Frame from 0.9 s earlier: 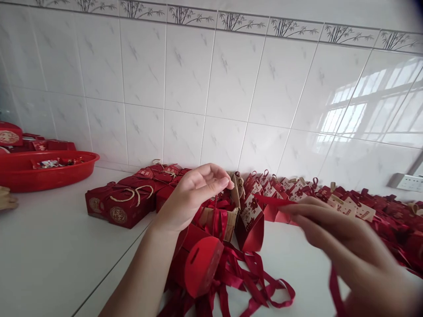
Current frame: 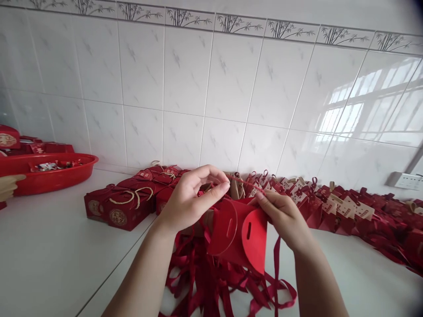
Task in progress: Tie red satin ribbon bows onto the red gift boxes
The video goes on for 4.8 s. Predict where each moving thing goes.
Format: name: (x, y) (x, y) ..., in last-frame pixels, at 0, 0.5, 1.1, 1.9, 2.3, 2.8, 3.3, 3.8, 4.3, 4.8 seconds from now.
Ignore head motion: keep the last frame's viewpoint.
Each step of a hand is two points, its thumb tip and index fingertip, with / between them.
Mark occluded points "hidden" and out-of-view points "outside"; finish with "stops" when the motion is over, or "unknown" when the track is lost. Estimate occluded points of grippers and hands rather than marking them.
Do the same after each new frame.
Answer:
red gift box with rounded flaps and cord handles: (237, 236) (259, 231) (232, 198) (236, 202) (240, 206) (240, 215) (239, 217) (237, 211) (233, 211) (233, 212)
red satin ribbon: (278, 247) (281, 273) (296, 235) (287, 235) (274, 234) (261, 237) (262, 246) (262, 235) stops
left hand: (230, 184)/(231, 188) (248, 274)/(249, 176) (234, 209)/(227, 176) (241, 200)/(243, 182) (242, 208)/(248, 187) (240, 199)/(247, 191) (238, 186)/(244, 185) (240, 194)/(238, 172) (223, 174)/(222, 173) (226, 175)/(229, 176)
right hand: (255, 192)/(254, 212) (269, 183)/(267, 200) (286, 181)/(275, 183) (268, 187)/(268, 187) (257, 191)/(255, 191) (247, 196)/(246, 194) (242, 193)/(240, 194) (253, 187)/(251, 193) (246, 195)/(246, 204) (243, 198)/(245, 207)

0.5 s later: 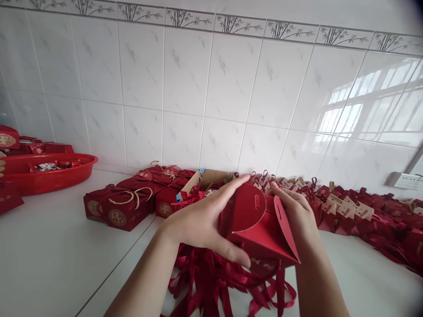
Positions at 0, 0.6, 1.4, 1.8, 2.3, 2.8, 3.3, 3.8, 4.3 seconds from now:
red gift box with rounded flaps and cord handles: (259, 231) (232, 198) (236, 202) (239, 206) (240, 215) (239, 217) (236, 211) (233, 211) (232, 212)
red satin ribbon: (281, 273) (296, 235) (287, 235) (274, 234) (261, 237) (262, 246) (261, 235) stops
left hand: (247, 275)/(248, 176) (234, 209)/(227, 176) (241, 201)/(243, 182) (242, 208)/(248, 187) (240, 199)/(247, 191) (237, 187)/(244, 185) (240, 194)/(237, 172) (222, 174)/(222, 173) (226, 175)/(229, 176)
right hand: (269, 184)/(267, 201) (285, 181)/(275, 183) (268, 187)/(268, 188) (257, 191)/(255, 191) (247, 196)/(246, 195) (242, 193)/(240, 194) (253, 188)/(251, 193) (245, 195)/(246, 204) (243, 198)/(245, 207)

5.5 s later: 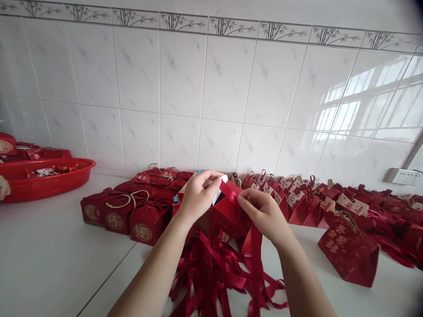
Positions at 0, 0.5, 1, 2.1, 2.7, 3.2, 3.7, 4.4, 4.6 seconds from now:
red gift box with rounded flaps and cord handles: (228, 214) (228, 214) (228, 214) (216, 247) (221, 256) (216, 281) (220, 277) (242, 268) (242, 268)
red satin ribbon: (256, 238) (256, 238) (257, 237) (269, 224) (257, 216) (253, 230) (251, 234) (244, 240) (244, 240)
left hand: (224, 178)/(226, 179) (225, 179)/(225, 182) (229, 181)/(225, 190) (212, 169)/(211, 183) (217, 172)/(219, 183) (218, 171)/(219, 187) (210, 165)/(215, 169) (225, 180)/(232, 168) (225, 182)/(230, 165)
right hand: (238, 198)/(240, 208) (240, 197)/(242, 207) (240, 198)/(242, 208) (262, 195)/(260, 194) (285, 201)/(283, 186) (289, 187)/(283, 190) (310, 178)/(308, 179) (284, 180)/(284, 186) (278, 182)/(276, 190)

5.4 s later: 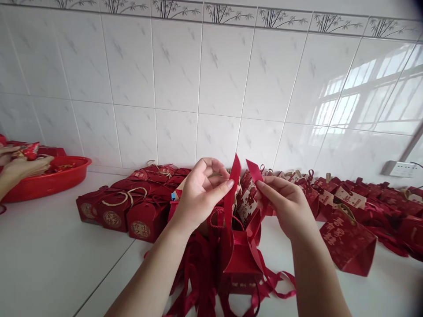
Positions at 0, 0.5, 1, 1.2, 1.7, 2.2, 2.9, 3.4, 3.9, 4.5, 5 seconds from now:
red satin ribbon: (242, 234) (235, 216) (236, 203) (240, 198) (235, 206) (233, 215) (227, 218) (228, 215) (230, 215) (242, 213) (241, 237)
left hand: (235, 182)/(225, 169) (243, 186)/(227, 167) (244, 190)/(237, 177) (240, 191)/(239, 181) (238, 184)/(240, 182) (221, 176)/(217, 172) (226, 181)/(223, 176) (231, 183)/(228, 179) (235, 186)/(232, 182) (208, 198)/(212, 192) (218, 232)/(216, 227)
right hand: (257, 182)/(254, 186) (245, 191)/(241, 199) (250, 187)/(246, 191) (253, 193)/(250, 197) (251, 201)/(245, 204) (276, 192)/(277, 195) (242, 230)/(231, 232) (232, 222)/(231, 229) (237, 215)/(237, 220) (276, 216)/(282, 220) (271, 219)/(266, 213)

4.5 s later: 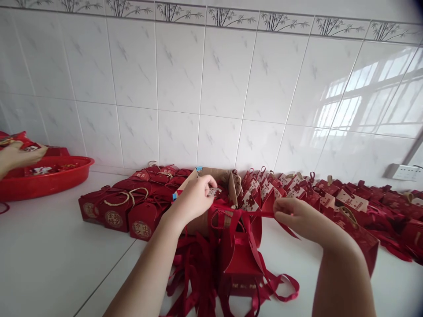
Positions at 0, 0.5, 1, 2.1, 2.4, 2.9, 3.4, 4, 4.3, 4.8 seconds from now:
red satin ribbon: (243, 215) (242, 238) (253, 248) (247, 238) (241, 239) (238, 244) (240, 246) (238, 248) (241, 248) (244, 248)
left hand: (210, 199)/(214, 193) (219, 233)/(217, 228) (237, 251)/(226, 238) (228, 239)/(215, 250) (221, 235)/(216, 245) (219, 235)/(211, 243) (216, 228)/(203, 246) (218, 233)/(222, 248) (221, 231)/(222, 245) (224, 228)/(228, 240)
right hand: (277, 218)/(283, 222) (272, 221)/(267, 215) (239, 231)/(243, 229) (262, 234)/(269, 240) (261, 243)/(264, 246) (260, 239)/(263, 247) (254, 244)/(271, 270) (257, 247)/(280, 266) (261, 240)/(268, 260) (265, 241)/(264, 249)

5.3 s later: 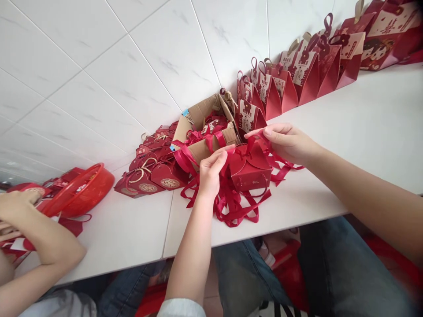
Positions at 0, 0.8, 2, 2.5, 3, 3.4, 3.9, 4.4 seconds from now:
red satin ribbon: (247, 151) (248, 152) (241, 153) (241, 151) (241, 156) (241, 157) (242, 152) (243, 153)
left hand: (226, 152)/(233, 150) (233, 153)/(239, 146) (226, 149)/(236, 150) (235, 154)/(228, 153) (239, 154)/(242, 148) (239, 157)/(241, 154) (230, 152)/(233, 149) unknown
right hand: (263, 133)/(257, 138) (257, 137)/(249, 130) (251, 143)/(251, 141) (251, 146)/(248, 143) (249, 157)/(241, 161) (248, 162)/(243, 165) (248, 152)/(245, 150) (249, 148)/(253, 143)

